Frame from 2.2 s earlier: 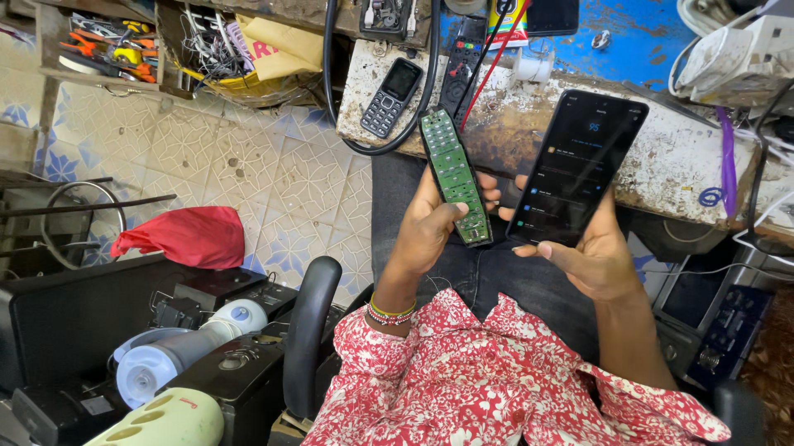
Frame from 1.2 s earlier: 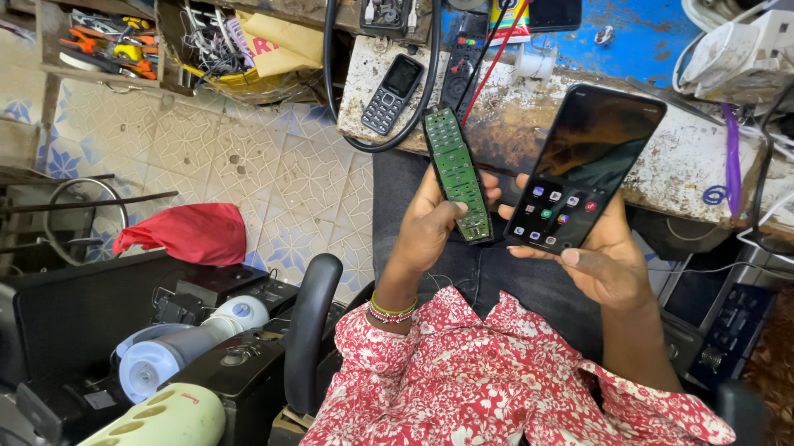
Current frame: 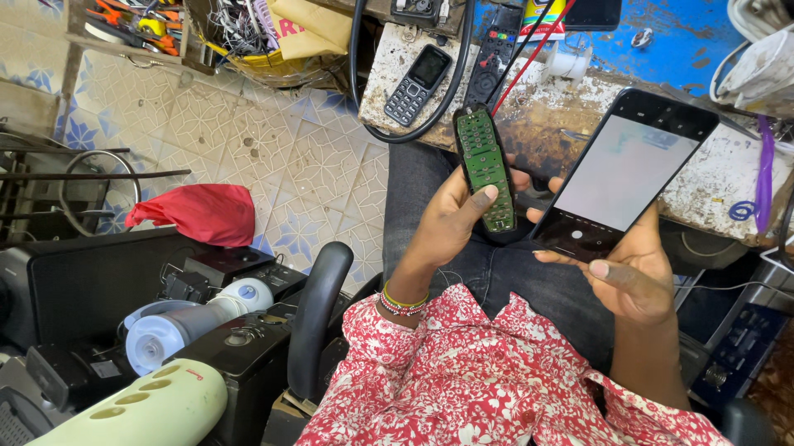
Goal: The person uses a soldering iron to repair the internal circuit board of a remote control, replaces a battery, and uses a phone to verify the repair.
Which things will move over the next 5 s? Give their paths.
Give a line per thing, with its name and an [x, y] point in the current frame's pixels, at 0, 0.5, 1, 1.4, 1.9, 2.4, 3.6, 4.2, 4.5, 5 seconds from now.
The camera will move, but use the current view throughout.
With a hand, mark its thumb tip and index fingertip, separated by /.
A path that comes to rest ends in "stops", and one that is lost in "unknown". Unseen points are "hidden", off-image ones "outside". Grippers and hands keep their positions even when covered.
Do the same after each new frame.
opened remote control with green circuit board: [485, 172] [501, 175] hidden hidden hidden hidden hidden hidden hidden [494, 186]
black smartphone: [624, 177] [592, 201] [522, 246] [527, 245] [526, 242] [523, 243] [525, 243] [526, 243] [528, 243] [582, 225]
left hand: [495, 190]/[509, 159] [508, 186]/[520, 168] [517, 213]/[527, 190] [524, 215]/[530, 184] [520, 221]/[524, 192] [517, 226]/[522, 198] [521, 215]/[526, 190] [519, 213]/[523, 187] [517, 205]/[522, 182] [501, 196]/[506, 164]
right hand: [594, 263]/[620, 171] [582, 277]/[587, 191] [538, 307]/[521, 233] [537, 307]/[523, 235] [536, 300]/[523, 232] [533, 300]/[522, 231] [534, 301]/[522, 236] [534, 302]/[523, 234] [538, 301]/[526, 234] [580, 287]/[584, 209]

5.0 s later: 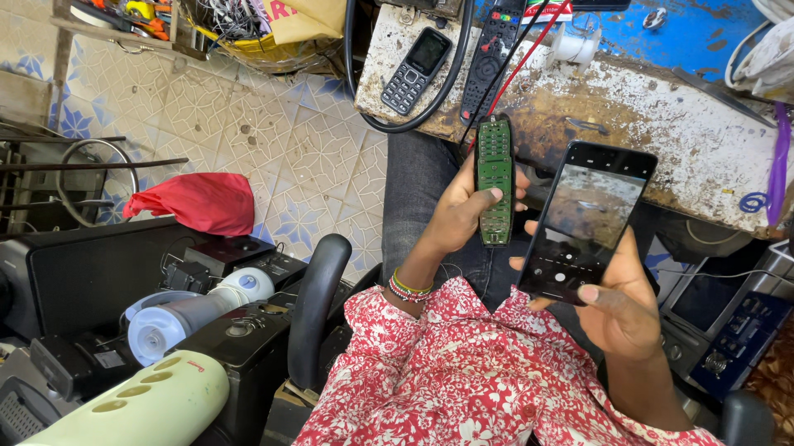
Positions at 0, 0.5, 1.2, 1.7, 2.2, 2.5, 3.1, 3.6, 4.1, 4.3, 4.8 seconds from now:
opened remote control with green circuit board: [495, 181] [504, 176] hidden hidden [516, 161] [493, 170] hidden hidden [517, 155] [507, 171] hidden
black smartphone: [586, 224] [556, 232] [522, 247] [521, 246] [530, 243] [613, 215] [534, 235] [519, 242] [531, 236] [585, 212] [549, 229]
left hand: [502, 191]/[508, 157] [511, 186]/[514, 158] [524, 218]/[526, 174] [525, 220]/[524, 171] [522, 208]/[519, 161] [499, 170]/[502, 139] [515, 198]/[516, 162] [527, 222]/[522, 167] [522, 218]/[518, 161] [508, 184]/[523, 170] [514, 188]/[524, 169]
right hand: [583, 290]/[589, 206] [561, 298]/[560, 214] [531, 311]/[515, 241] [529, 311]/[515, 237] [540, 306]/[532, 224] [599, 288]/[612, 197] [541, 298]/[535, 223] [526, 303]/[514, 233] [538, 297]/[531, 220] [575, 282]/[585, 197] [551, 292]/[551, 218]

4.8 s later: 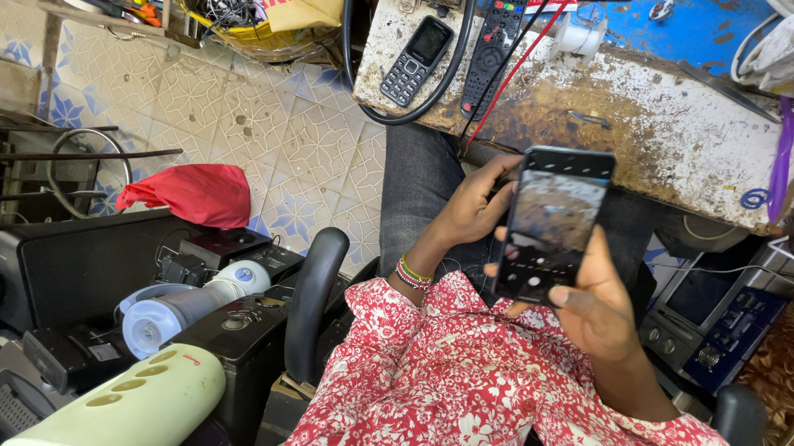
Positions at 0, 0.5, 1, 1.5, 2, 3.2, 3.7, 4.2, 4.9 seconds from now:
black smartphone: [552, 227] [521, 239] stops
left hand: [516, 184]/[526, 165] [522, 246]/[528, 182] [522, 239]/[528, 189] [523, 231]/[528, 194] [514, 224]/[518, 201] [520, 218]/[525, 197] [526, 212]/[531, 189] [525, 209]/[531, 184] [522, 206]/[529, 177]
right hand: [554, 291]/[554, 215] [529, 302]/[516, 232] stops

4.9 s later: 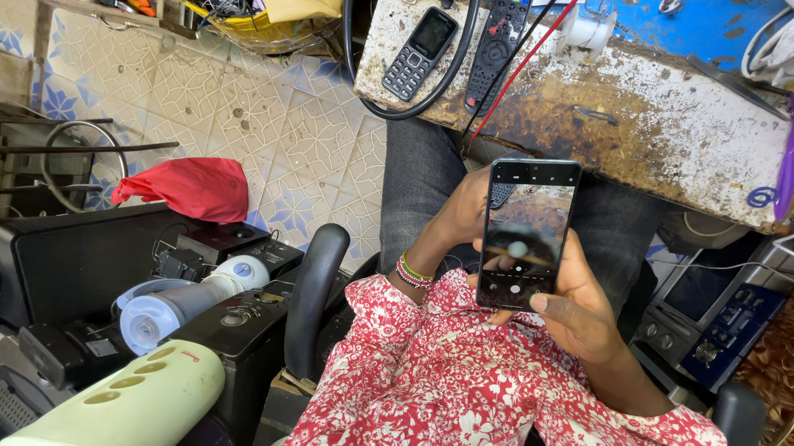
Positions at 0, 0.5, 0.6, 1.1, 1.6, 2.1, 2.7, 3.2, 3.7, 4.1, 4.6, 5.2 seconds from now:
black smartphone: [527, 234] [527, 234] [528, 234] [529, 234] [572, 217] [592, 212] [589, 213] [515, 241] [520, 238] stops
left hand: [525, 203]/[532, 174] [525, 199]/[531, 168] [525, 199]/[531, 167] [521, 197]/[528, 161] [507, 176]/[516, 149] [505, 171]/[511, 142] [513, 176]/[520, 145] [528, 202]/[542, 175] [526, 204]/[538, 178] [525, 206]/[535, 178] [524, 207]/[532, 177] [527, 204]/[530, 169]
right hand: [534, 296]/[523, 226] [533, 296]/[524, 224] [534, 297]/[525, 224] [534, 297]/[525, 223] [568, 285]/[576, 200] [584, 278]/[596, 192] [581, 280]/[592, 193] [525, 302]/[510, 231] [526, 299]/[514, 232] [527, 300]/[516, 230] stops

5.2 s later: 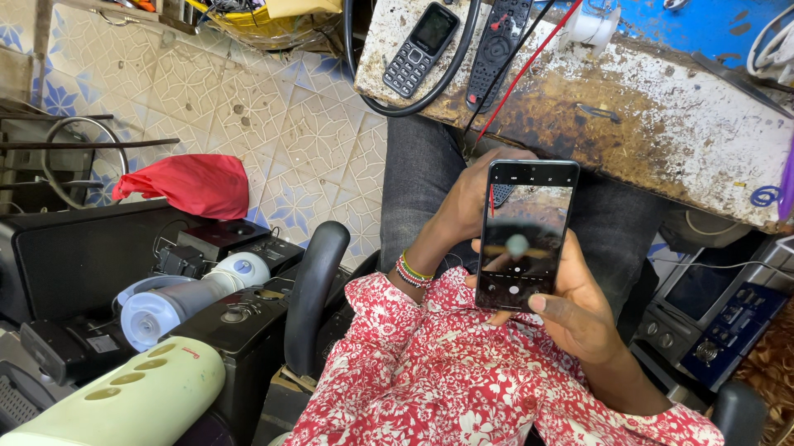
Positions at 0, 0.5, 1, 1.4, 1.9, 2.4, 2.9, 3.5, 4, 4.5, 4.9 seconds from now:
opened remote control with green circuit board: hidden hidden [511, 152] [504, 179] [565, 214] [574, 218] [578, 228] [582, 236] stops
black smartphone: [527, 235] [528, 234] [540, 231] [676, 148] [675, 123] stops
left hand: [531, 203]/[534, 168] [528, 205]/[532, 167] [519, 181]/[521, 151] [516, 204]/[524, 160] [552, 276]/[589, 207] [558, 279]/[591, 208] [556, 294]/[594, 213] [553, 304]/[596, 230] [554, 308]/[596, 231] stops
right hand: [532, 296]/[521, 226] [534, 295]/[524, 224] [549, 290]/[545, 212] [702, 150]/[693, 144] [714, 124]/[718, 103] [721, 140]/[714, 124] [725, 139]/[719, 127] stops

